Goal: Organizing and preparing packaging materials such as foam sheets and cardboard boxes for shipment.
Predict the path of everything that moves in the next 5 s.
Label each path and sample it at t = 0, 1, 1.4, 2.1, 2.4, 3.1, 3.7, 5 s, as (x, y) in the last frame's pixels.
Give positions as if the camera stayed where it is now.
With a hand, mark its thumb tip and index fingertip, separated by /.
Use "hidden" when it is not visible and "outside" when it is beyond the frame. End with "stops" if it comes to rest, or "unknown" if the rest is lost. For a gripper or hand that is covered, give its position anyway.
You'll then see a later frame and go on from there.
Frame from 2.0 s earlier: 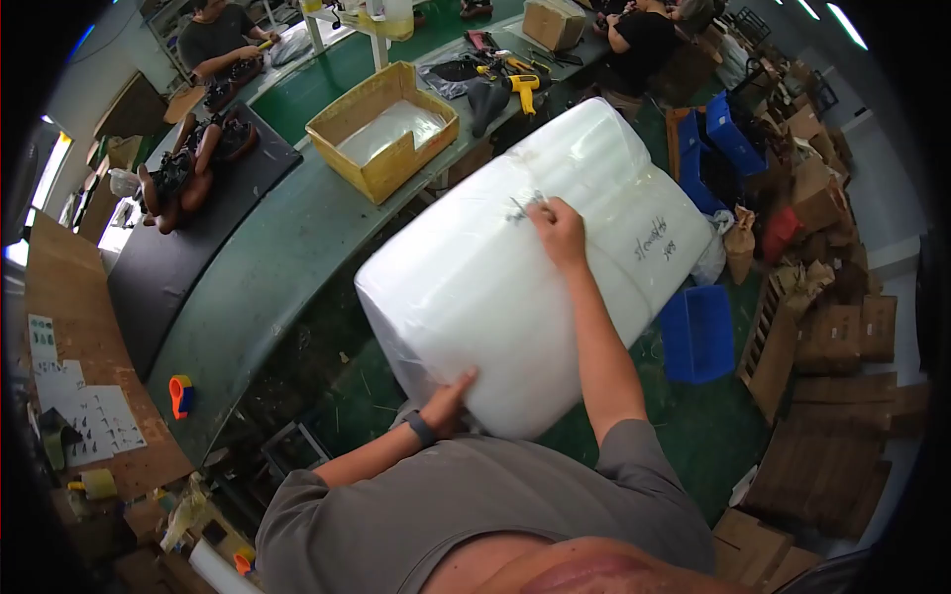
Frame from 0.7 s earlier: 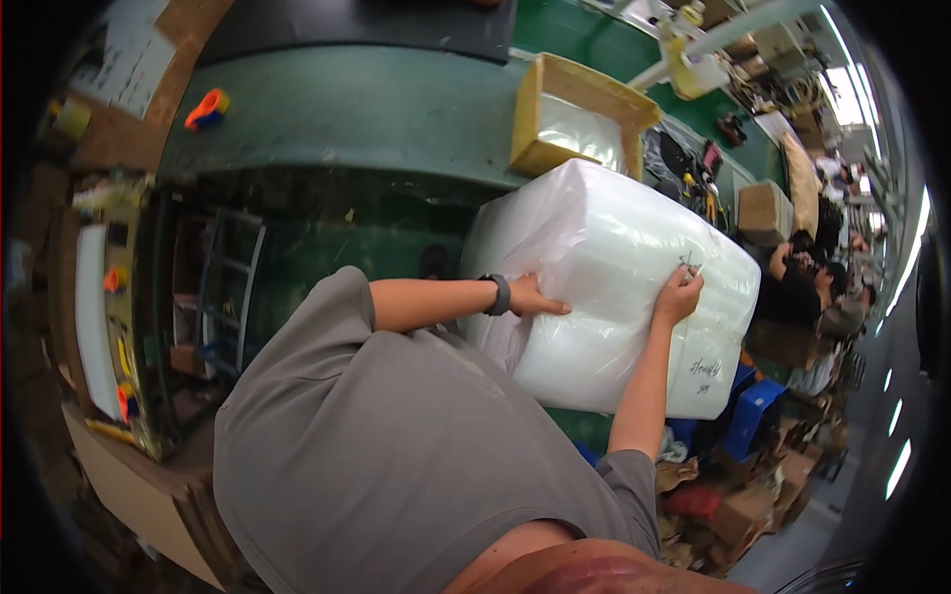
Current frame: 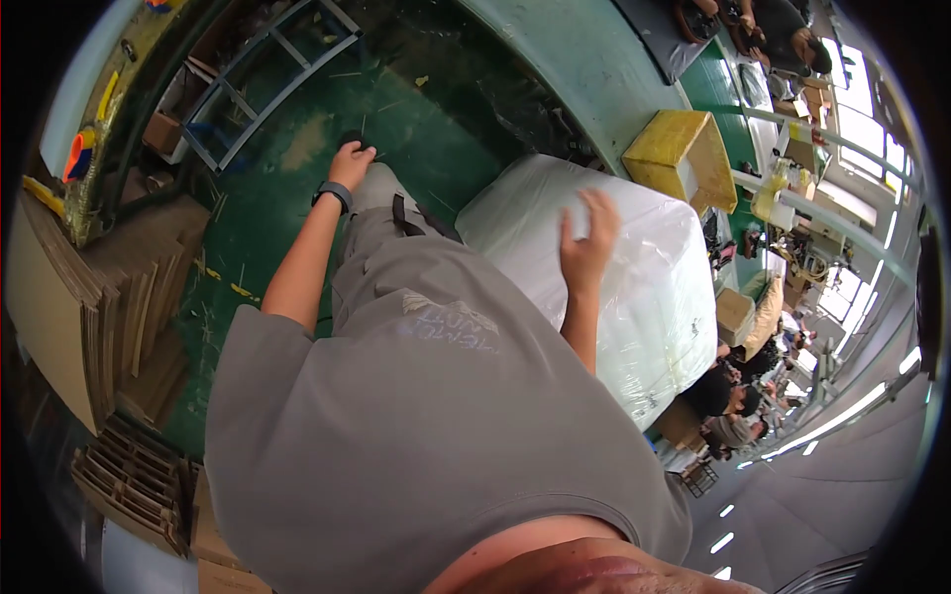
clear plastic bag: (542, 119) (542, 119) (542, 119) (542, 119) (426, 21) (412, 32) outside outside
left hand: (374, 147)/(362, 143) (357, 70)/(346, 75) (401, 70)/(390, 69) (393, 86)/(384, 82) (392, 52)/(382, 48) (375, 62)/(375, 61) outside outside
right hand: (567, 212)/(585, 189) (497, 99)/(498, 95) (483, 73)/(482, 77) (413, 68)/(424, 56) (436, 45)/(440, 49) (445, 21)/(440, 21) outside outside

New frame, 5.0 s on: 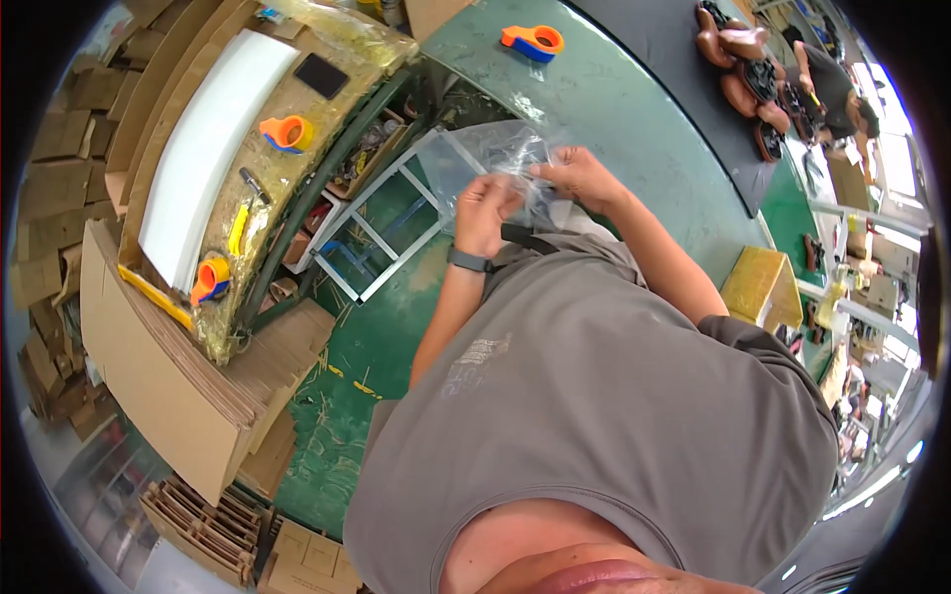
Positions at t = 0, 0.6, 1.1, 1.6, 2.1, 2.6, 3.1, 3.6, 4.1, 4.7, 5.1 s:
clear plastic bag: (490, 166) (537, 112) (579, 57) outside (746, 70) (820, 145) (849, 193) (831, 211) (849, 190) (612, 64) (410, 118)
orange and blue tape dispenser: (533, 42) (533, 42) (537, 49) (661, 100) (660, 174) (723, 195) (745, 205) (717, 221) stops
strip of clear tape: hidden hidden hidden hidden hidden hidden hidden hidden hidden (777, 139) (623, 62)
left hand: (500, 181)/(505, 178) (455, 162)/(454, 173) (514, 116)/(496, 104) (662, 93)/(660, 71) (644, 123)/(654, 134) (702, 114)/(702, 115) (781, 183)/(776, 174) (770, 167)/(758, 149) (718, 192)/(729, 120) (488, 71)/(507, 104) (356, 169)/(365, 163)
right hand: (536, 168)/(562, 175) (560, 89)/(560, 79) (554, 63)/(554, 54) (674, 138)/(681, 113) (676, 203)/(693, 163) (742, 223)/(755, 198) (751, 214)/(761, 207) (787, 179)/(778, 152) (753, 141)/(749, 140) (775, 126)/(774, 128) (623, 54)/(620, 67)

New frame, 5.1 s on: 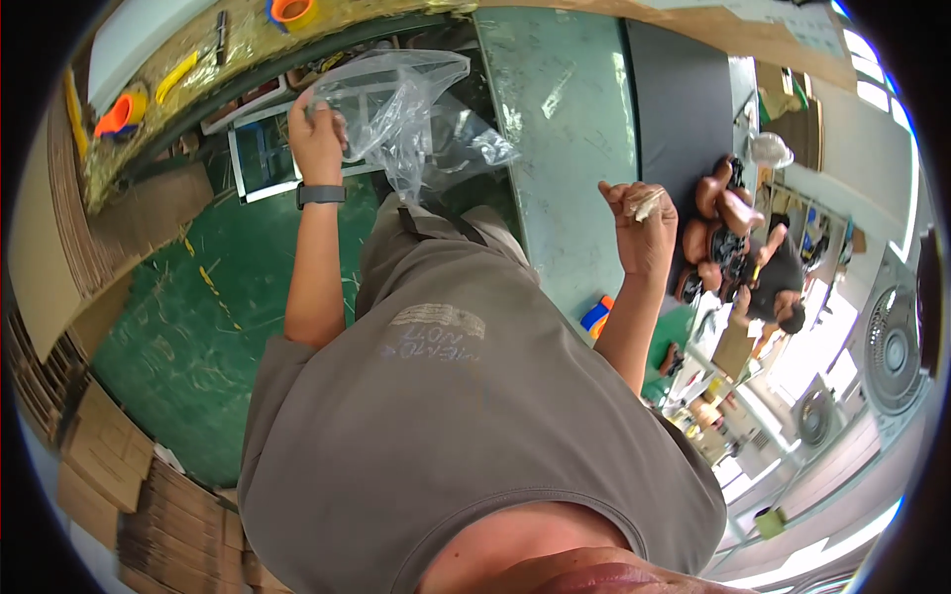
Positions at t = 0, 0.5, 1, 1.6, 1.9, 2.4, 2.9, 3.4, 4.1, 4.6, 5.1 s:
clear plastic bag: (413, 119) (443, 99) (465, 97) (496, 83) (460, 75) (491, 69) (540, 82) (542, 87) (535, 84) (550, 83) (550, 83)
strip of clear tape: (643, 203) (548, 117) (518, 112) (544, 116) (551, 102) (584, 82) hidden hidden hidden (612, 111) (615, 101)
left hand: (317, 99)/(331, 95) (385, 120)/(438, 116) (402, 96)/(380, 95) (463, 38)/(465, 34) (422, 42)/(413, 40) (499, 29)/(506, 23) (563, 43)/(555, 34) (555, 104)/(526, 68) (560, 91)/(557, 87) (565, 97)/(556, 73) (595, 89)/(587, 62)
right hand: (651, 198)/(637, 204) (563, 113)/(552, 118) (519, 103)/(516, 105) (541, 116)/(537, 114) (550, 97)/(548, 99) (581, 84)/(579, 79) (565, 73)/(609, 49) (586, 86)/(625, 73) (623, 106)/(632, 100) (615, 109)/(613, 114) (617, 102)/(620, 108)

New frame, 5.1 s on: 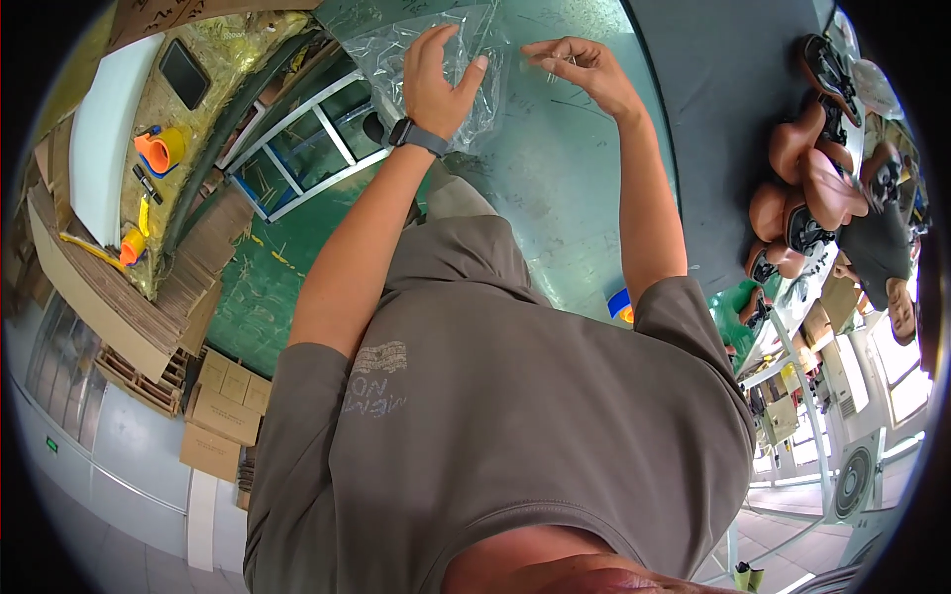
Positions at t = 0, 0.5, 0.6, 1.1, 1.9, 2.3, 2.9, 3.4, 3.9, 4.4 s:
clear plastic bag: (423, 74) (423, 74) (423, 74) (423, 74) (423, 74) (423, 74) (425, 74) (397, 108) (335, 154) (294, 179)
strip of clear tape: (538, 62) (516, 82) (510, 75) (500, 50) (475, 29) (484, 19) hidden hidden hidden hidden
left hand: (484, 62)/(450, 25) (498, 74)/(497, 70) (492, 72)/(488, 69) (483, 47)/(454, 16) (471, 40)/(462, 25) (485, 44)/(475, 28) (467, 47)/(451, 31) (438, 39)/(433, 11) (304, 119)/(306, 109) (236, 163)/(244, 152)
right hand: (542, 62)/(553, 70) (535, 80)/(545, 80) (529, 78)/(541, 74) (519, 44)/(536, 39) (494, 26)/(507, 17) (492, 8)/(502, 5) (501, 1)/outside (445, 31)/(450, 19) (330, 114)/(291, 52) (359, 194)/(352, 174)

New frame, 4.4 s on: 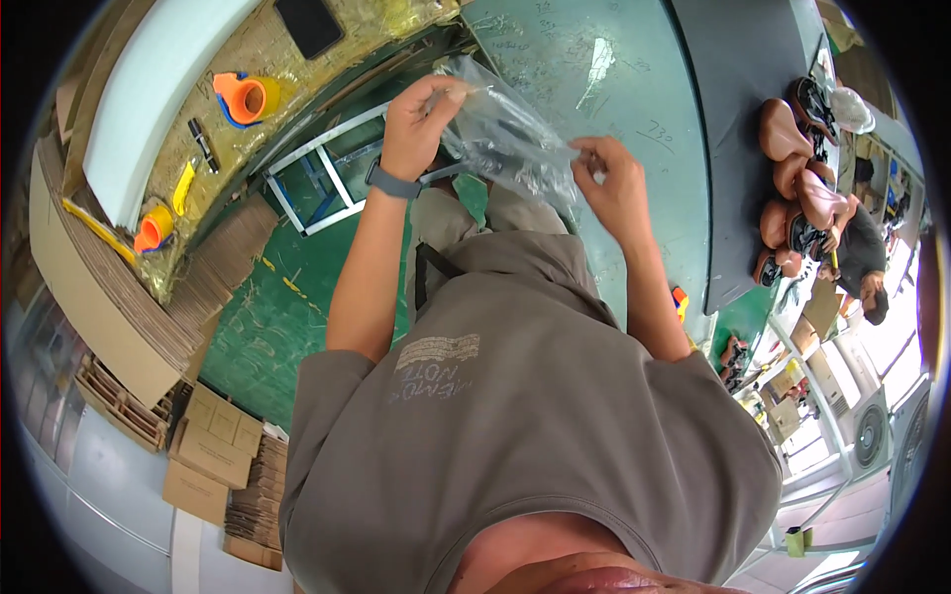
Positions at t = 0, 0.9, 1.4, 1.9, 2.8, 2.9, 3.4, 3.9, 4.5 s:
clear plastic bag: (508, 137) (505, 114) (493, 94) (486, 86) (475, 89) (476, 89) (475, 91) (486, 95) (501, 93)
left hand: (461, 97)/(465, 92) (467, 69)/(472, 63) (479, 39)/(482, 34) (476, 36)/(471, 30) (477, 29)/(476, 32) (477, 29)/(475, 32) (479, 29)/(475, 26) (492, 20)/(452, 26) (507, 27)/(446, 35)
right hand: (576, 165)/(574, 147) (539, 133)/(539, 127) (521, 131)/(526, 126) (517, 130)/(522, 128) (514, 130)/(522, 137) stops

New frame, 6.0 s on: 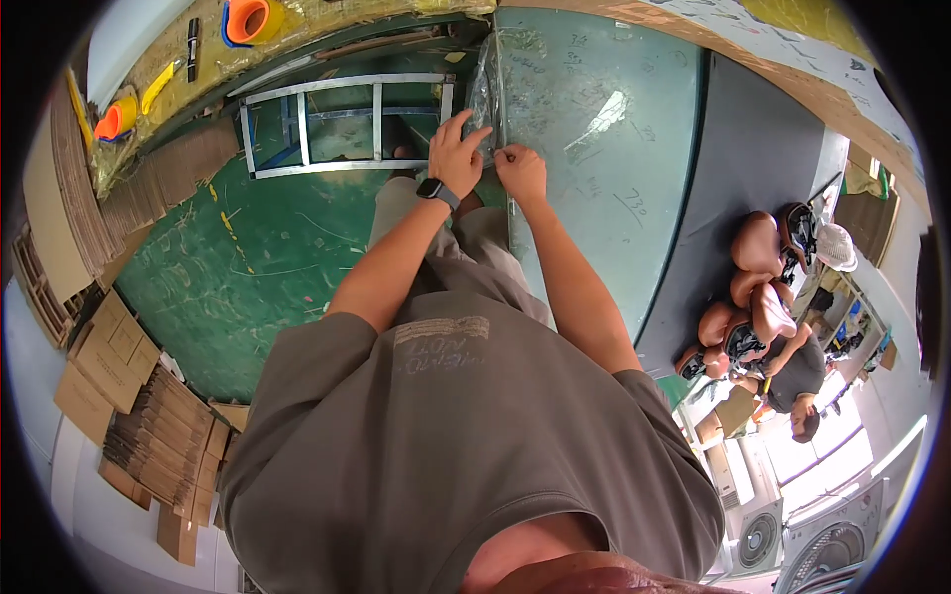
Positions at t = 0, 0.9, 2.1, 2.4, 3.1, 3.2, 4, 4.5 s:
clear plastic bag: (481, 97) (455, 118) (488, 117) (484, 138) (491, 128) (497, 127) hidden hidden
orange and blue tape dispenser: (592, 366) (592, 366) (592, 366) (592, 366) (587, 353) (590, 348) (663, 318) (666, 351)
left hand: (487, 150)/(487, 127) (455, 162)/(458, 171) (491, 166)/(485, 155) (491, 162)/(473, 139) (503, 161)/(492, 144) (504, 165)/(498, 162) (723, 345)/(734, 305) (702, 373)/(716, 360)
right hand: (501, 150)/(504, 154) (467, 195)/(470, 183) (493, 252)/(511, 225) (579, 357)/(591, 363) (578, 356)/(579, 363) (583, 349)/(583, 356) (648, 349)/(673, 351) (647, 379)/(675, 378)

